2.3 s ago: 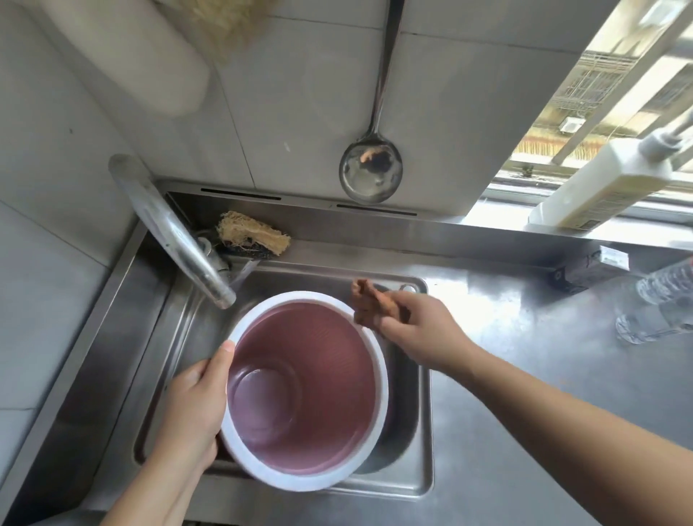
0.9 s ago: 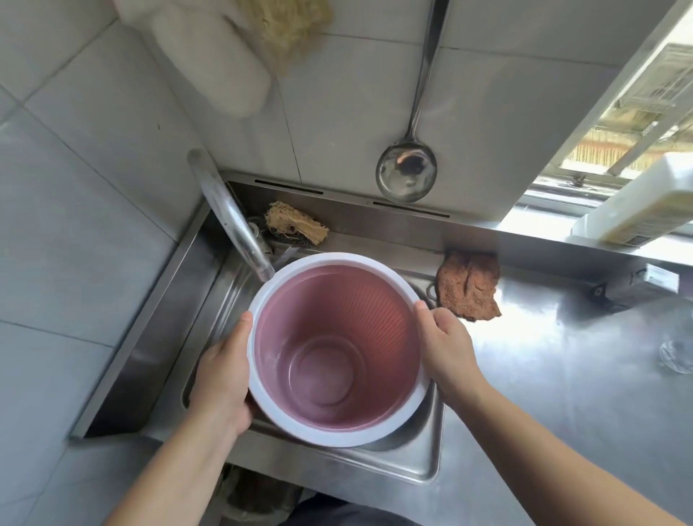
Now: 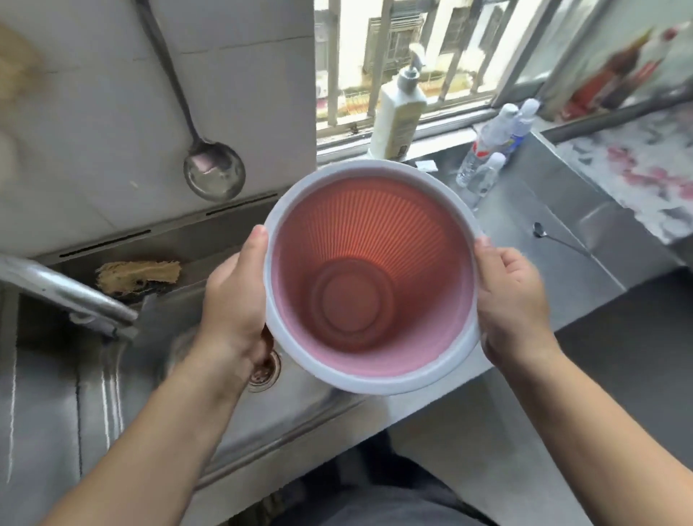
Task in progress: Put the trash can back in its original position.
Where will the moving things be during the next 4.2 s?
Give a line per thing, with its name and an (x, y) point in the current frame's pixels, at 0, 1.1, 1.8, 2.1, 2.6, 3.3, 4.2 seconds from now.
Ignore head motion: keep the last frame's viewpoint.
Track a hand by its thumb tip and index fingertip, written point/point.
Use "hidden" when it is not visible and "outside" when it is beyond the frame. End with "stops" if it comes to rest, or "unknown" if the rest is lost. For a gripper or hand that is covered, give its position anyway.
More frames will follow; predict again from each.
pink trash can with white rim: (374, 277) outside outside outside outside outside outside
left hand: (263, 229)/(293, 251) outside outside outside outside outside outside
right hand: (482, 235)/(464, 266) outside outside outside outside outside outside

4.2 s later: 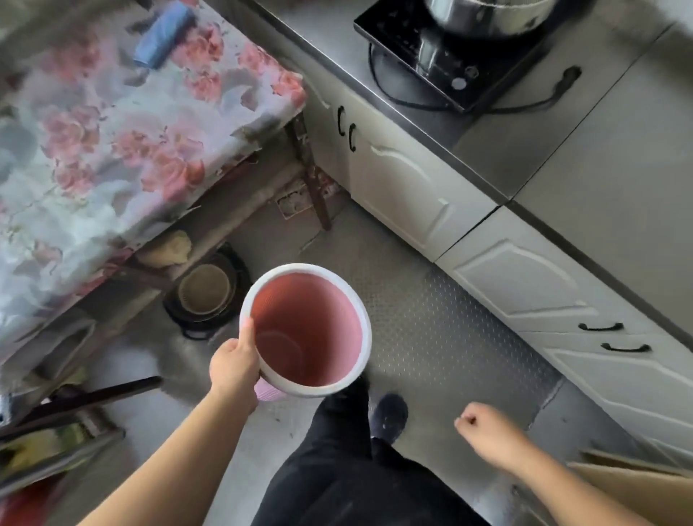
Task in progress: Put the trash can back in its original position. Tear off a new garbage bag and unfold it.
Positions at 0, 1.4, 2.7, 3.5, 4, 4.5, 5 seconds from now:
pink trash can with white rim: (305, 331) (335, 248) (329, 252) stops
left hand: (245, 313)/(257, 352) (316, 275)/(318, 271) (326, 305)/(328, 306) (268, 349)/(264, 357) (186, 336)/(180, 346) (221, 267)/(214, 276) (155, 62)/(158, 66)
right hand: (458, 422)/(467, 438) (364, 306)/(373, 307) (389, 319)/(395, 323) (436, 304)/(449, 305) (320, 275)/(332, 282) (347, 217)/(359, 213) (210, 129)/(220, 128)

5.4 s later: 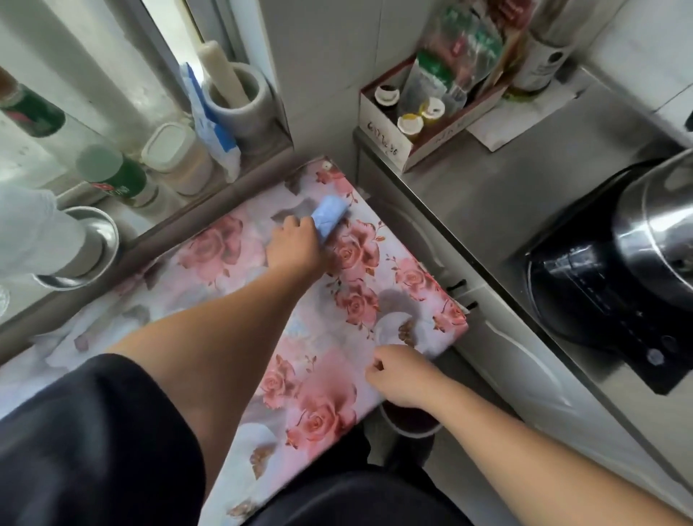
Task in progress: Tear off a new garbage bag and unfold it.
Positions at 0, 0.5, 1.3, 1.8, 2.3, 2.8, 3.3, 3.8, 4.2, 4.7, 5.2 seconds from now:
roll of blue garbage bags: (327, 217) (325, 240) (412, 306) (437, 327) (436, 334) (423, 336) (437, 371) (401, 369) (392, 370) (360, 368) (343, 355)
single blue garbage bag: hidden hidden hidden hidden hidden (466, 353) (479, 370) (474, 360) (466, 359) (465, 346) (457, 336)
left hand: (332, 255)/(309, 231) (331, 267)/(329, 253) (386, 344)/(397, 304) (433, 372)/(442, 317) (427, 339)/(429, 310) (456, 335)/(446, 331) (476, 358)/(467, 342) (429, 359)/(426, 338) (440, 358)/(420, 328) (385, 353)/(391, 345) (371, 350)/(366, 335)
right hand: (373, 370)/(385, 378) (390, 382)/(405, 390) (393, 327)/(387, 319) (416, 322)/(409, 319) (449, 318)/(430, 314) (470, 341)/(451, 329) (477, 351)/(456, 336) (508, 340)/(508, 338) (505, 336)/(509, 341) (530, 323)/(529, 318) (539, 311)/(529, 298)

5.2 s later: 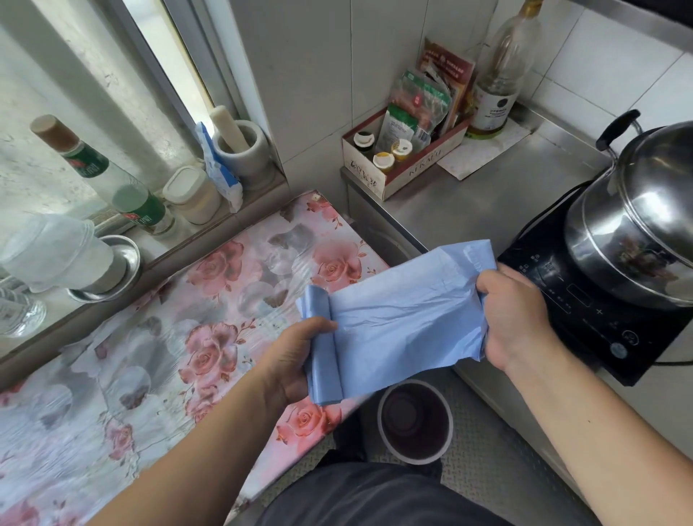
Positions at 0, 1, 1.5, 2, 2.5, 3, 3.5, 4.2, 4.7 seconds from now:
roll of blue garbage bags: (321, 345) (295, 334) (285, 333) (281, 322) (277, 322) (268, 322) (254, 314) (271, 266) (295, 228)
single blue garbage bag: (409, 317) (410, 298) (403, 301) (398, 297) (410, 293) (410, 299) (410, 298) (433, 321) (429, 332)
left hand: (342, 336)/(342, 330) (306, 319)/(317, 315) (301, 307)/(302, 312) (305, 296)/(297, 293) (291, 297)/(292, 301) (294, 295)/(289, 298) (264, 279)/(265, 292) (284, 235)/(258, 249) (303, 209)/(299, 213)
right hand: (474, 292)/(460, 279) (491, 277)/(479, 262) (483, 276)/(475, 265) (482, 274)/(472, 262) (509, 267)/(498, 251) (520, 271)/(506, 253) (533, 279)/(522, 265) (533, 313)/(517, 303) (529, 334)/(512, 323)

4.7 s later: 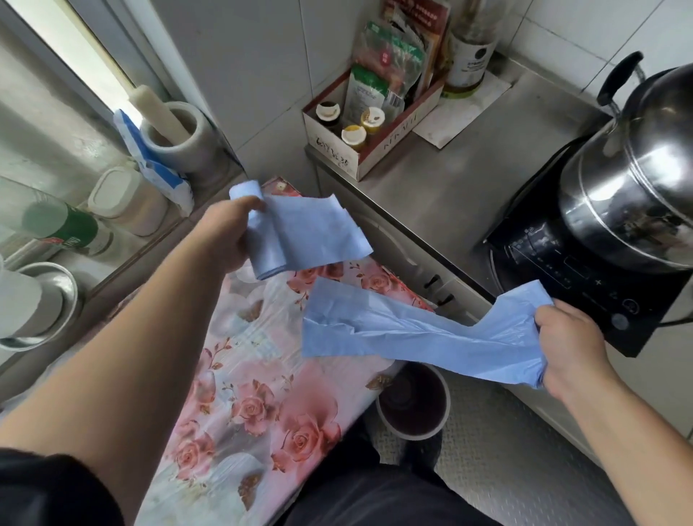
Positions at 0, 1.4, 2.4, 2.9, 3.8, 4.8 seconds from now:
roll of blue garbage bags: (261, 231) (264, 269) stops
single blue garbage bag: (428, 334) (443, 353) (642, 471) (634, 485) (453, 478) (417, 506)
left hand: (267, 208)/(263, 211) (394, 270)/(390, 259) (632, 441)/(646, 457) (552, 456)/(575, 491) (370, 441)/(384, 430) (316, 467)/(341, 447)
right hand: (537, 327)/(519, 318) (556, 340)/(547, 339) outside/(686, 381) outside outside/(417, 469) (526, 525)/(459, 489)

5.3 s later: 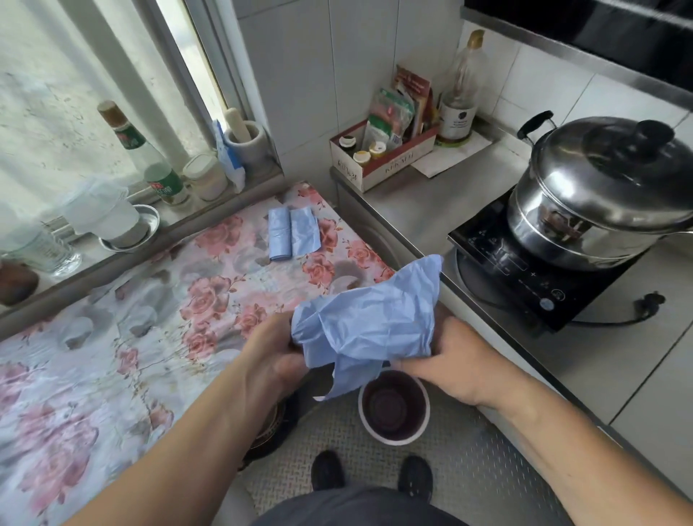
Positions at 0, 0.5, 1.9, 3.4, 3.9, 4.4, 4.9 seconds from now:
single blue garbage bag: (370, 323) (394, 353) (372, 342) (387, 330) (379, 339) (372, 314) (380, 370)
left hand: (319, 319)/(336, 314) (295, 309)/(307, 308) (260, 276)/(269, 274) (298, 280)/(325, 266) (283, 289)/(312, 269) (427, 393)/(417, 405) (440, 435)/(422, 444)
right hand: (386, 356)/(383, 315) (455, 326)/(436, 312) (458, 340)/(440, 336) (489, 333)/(487, 338) (493, 385)/(488, 367) (445, 309)/(447, 330) (456, 391)/(453, 394)

